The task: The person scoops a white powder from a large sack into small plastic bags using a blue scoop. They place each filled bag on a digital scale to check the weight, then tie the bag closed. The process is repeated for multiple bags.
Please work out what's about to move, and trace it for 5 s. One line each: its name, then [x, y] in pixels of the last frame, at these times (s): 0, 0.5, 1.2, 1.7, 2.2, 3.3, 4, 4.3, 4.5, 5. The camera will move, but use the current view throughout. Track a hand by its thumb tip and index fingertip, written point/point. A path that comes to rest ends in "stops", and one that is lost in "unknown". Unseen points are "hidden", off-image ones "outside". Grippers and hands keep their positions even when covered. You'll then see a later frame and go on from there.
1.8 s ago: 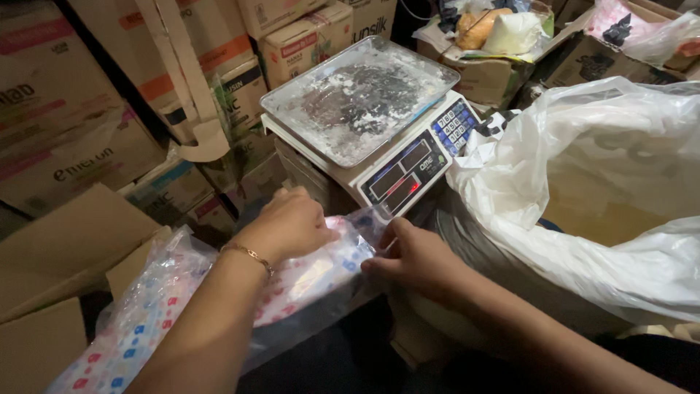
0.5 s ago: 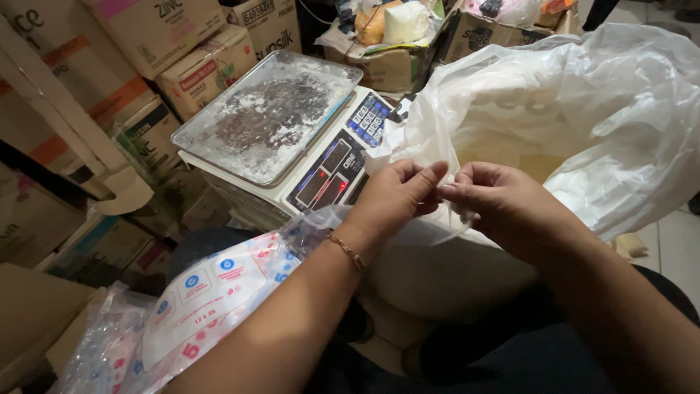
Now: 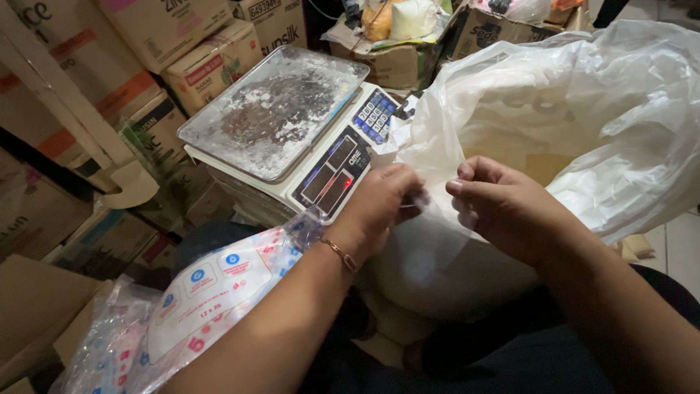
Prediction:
small clear plastic bag: [432, 222] [439, 214] [408, 197] [404, 191] [414, 188] [397, 176] [448, 68] [468, 149] [488, 158] [496, 163]
large translucent plastic scoop: hidden hidden hidden hidden hidden hidden hidden [499, 139] [525, 128] [556, 132]
left hand: [417, 179]/[418, 188] [416, 193]/[430, 194] [396, 138]/[413, 143] [383, 146]/[401, 145] [394, 139]/[414, 139] [367, 125]/[390, 119] [388, 53]/[414, 36] [446, 137]/[460, 120] [459, 145]/[467, 130] [477, 133]/[480, 123]
right hand: [456, 185]/[465, 179] [463, 186]/[439, 170] [478, 191]/[489, 194] [463, 169]/[480, 144] [517, 163]/[523, 123] [466, 166]/[471, 160] [458, 161]/[452, 158] [498, 161]/[490, 153] [533, 157]/[531, 143] [579, 159]/[599, 127]

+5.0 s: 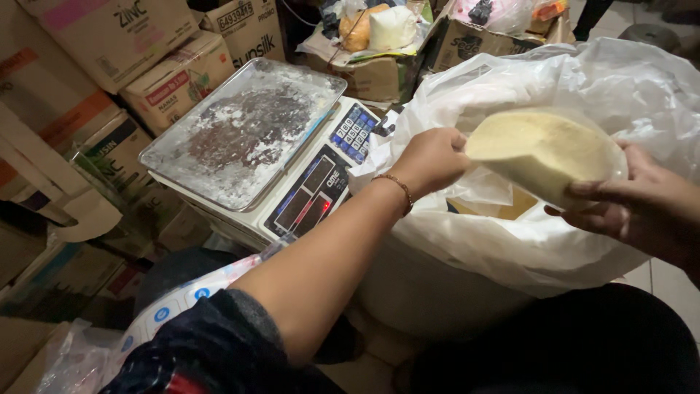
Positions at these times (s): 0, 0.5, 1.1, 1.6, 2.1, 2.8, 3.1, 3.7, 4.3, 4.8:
small clear plastic bag: [481, 188] [461, 193] [455, 190] [457, 170] [429, 170] [413, 162] [401, 157] [401, 155] [402, 165] [413, 172]
large translucent plastic scoop: [545, 155] [526, 137] [513, 117] [508, 173] [509, 184] hidden hidden hidden hidden hidden
left hand: [460, 157]/[464, 144] [465, 152]/[464, 130] [453, 160]/[456, 136] [447, 149]/[458, 125] [409, 135]/[425, 109] [391, 138]/[408, 109] [372, 136]/[393, 107] [367, 138]/[391, 110] [371, 142]/[389, 116] [376, 150]/[393, 124]
right hand: [571, 188]/[589, 149] [550, 150]/[583, 97] [532, 127]/[556, 60] [506, 190]/[522, 140] [498, 195]/[516, 171] [433, 184]/[442, 176] [434, 191]/[442, 188] [434, 187]/[438, 189] [481, 155]/[476, 158] [505, 160]/[478, 154]

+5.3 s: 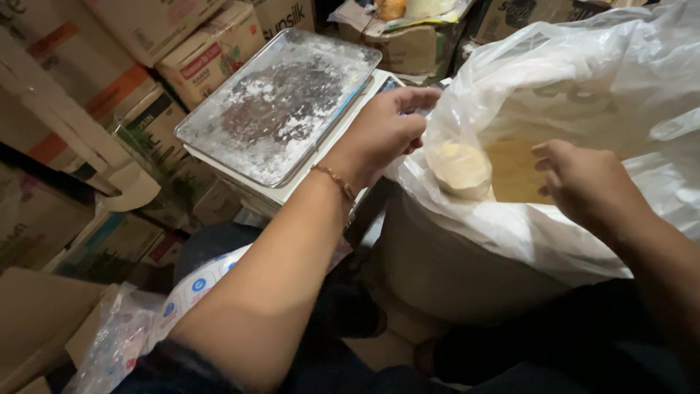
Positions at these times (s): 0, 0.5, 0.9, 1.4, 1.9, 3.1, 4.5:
small clear plastic bag: [459, 159] [464, 155] [463, 152] [462, 148] [465, 145] [492, 156] [502, 153]
large translucent plastic scoop: hidden [565, 178] [552, 174] [544, 172] hidden [655, 46] hidden
left hand: [425, 126]/[443, 99] [435, 117]/[453, 91] [440, 114]/[460, 87] [443, 113]/[466, 91] [444, 114]/[469, 88] [521, 96]/[536, 83] [526, 92]/[540, 62]
right hand: [548, 171]/[541, 157] [448, 230]/[447, 221] [567, 150]/[579, 143] [526, 156]/[550, 143] [487, 135]/[469, 139] outside [524, 120]/[524, 138]

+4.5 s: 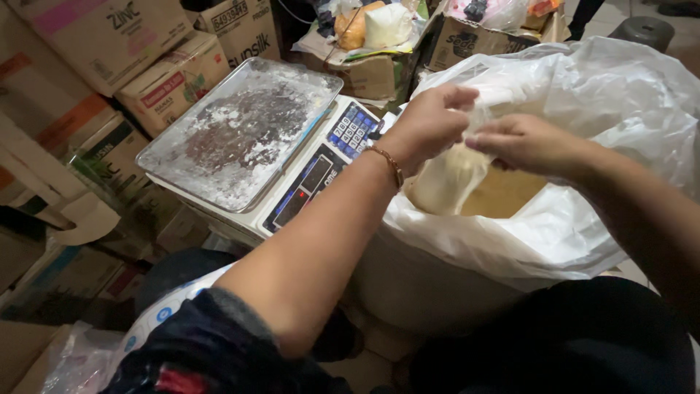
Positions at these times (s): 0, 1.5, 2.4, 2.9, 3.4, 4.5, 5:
small clear plastic bag: [448, 173] [546, 232] [551, 176] [481, 123] [412, 115] [226, 140] [223, 137]
left hand: [462, 118]/[473, 92] [501, 153]/[519, 167] [586, 149]/[537, 93] [486, 200]/[484, 142] [400, 175]/[403, 131] [183, 149]/[184, 131] [216, 133]/[202, 104]
right hand: [462, 143]/[466, 158] [487, 138]/[490, 153] [640, 60]/[641, 112] outside/[524, 38] [428, 30]/[435, 32] [264, 92]/[266, 113] [275, 86]/[278, 108]

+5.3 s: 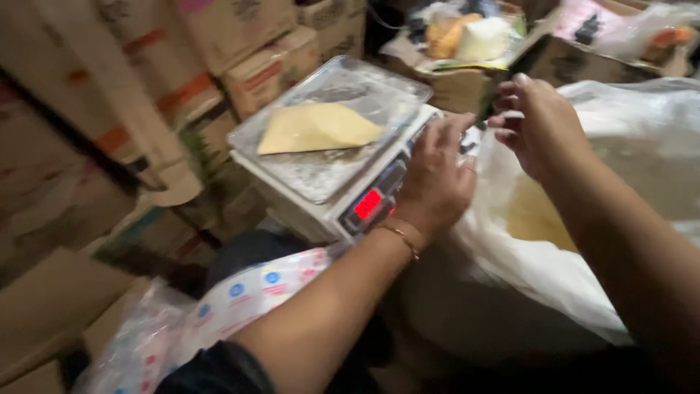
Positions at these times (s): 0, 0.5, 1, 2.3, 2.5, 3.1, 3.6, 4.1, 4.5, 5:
blue plastic spoon: hidden hidden hidden [546, 193] [531, 214] [554, 192] [597, 169] [432, 120] [402, 126] [375, 132]
left hand: [466, 165]/[459, 125] [531, 158]/[566, 185] [512, 298]/[516, 269] [523, 286]/[534, 265] [519, 291]/[529, 267] [513, 297]/[521, 272] [491, 280]/[498, 254] [461, 271]/[467, 245] [455, 275]/[461, 248] [456, 271]/[459, 245]
right hand: [519, 84]/[503, 90] [546, 180]/[535, 194] [522, 209]/[518, 205] [545, 215]/[544, 219] [560, 232]/[552, 219] [577, 203]/[576, 208] [627, 177]/[625, 175] [469, 114]/[470, 124] [437, 112]/[442, 116] [405, 130]/[406, 134]

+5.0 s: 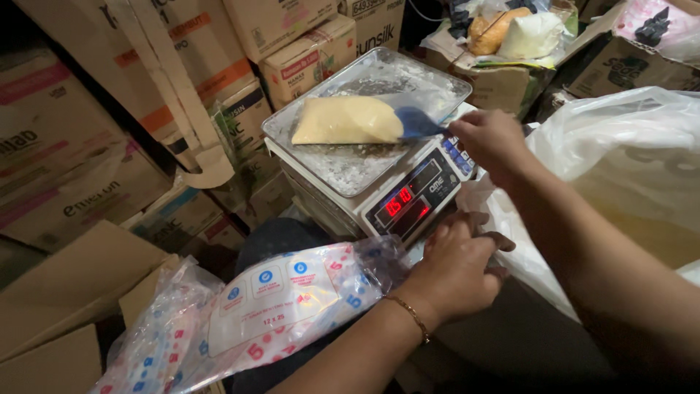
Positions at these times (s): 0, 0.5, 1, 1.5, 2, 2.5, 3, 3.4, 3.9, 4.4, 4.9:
blue plastic spoon: [422, 125] [437, 127] [542, 144] [671, 217] [670, 227] [601, 171] [475, 117] [428, 109] [508, 123] [633, 214] [575, 229]
left hand: [499, 276]/[504, 249] [505, 273]/[507, 248] [529, 279]/[532, 252] [569, 308]/[576, 279] [569, 312]/[577, 281] [555, 303]/[558, 275] [520, 280]/[521, 254] [507, 276]/[507, 246] [523, 282]/[526, 255] [544, 299]/[547, 273] [546, 303]/[550, 276]
right hand: [455, 125]/[455, 130] [477, 144]/[469, 150] [605, 178]/[585, 183] outside outside [686, 203]/[660, 213] [532, 119]/[530, 138] [472, 104]/[473, 120] [576, 131]/[569, 145] outside [616, 238]/[611, 242]

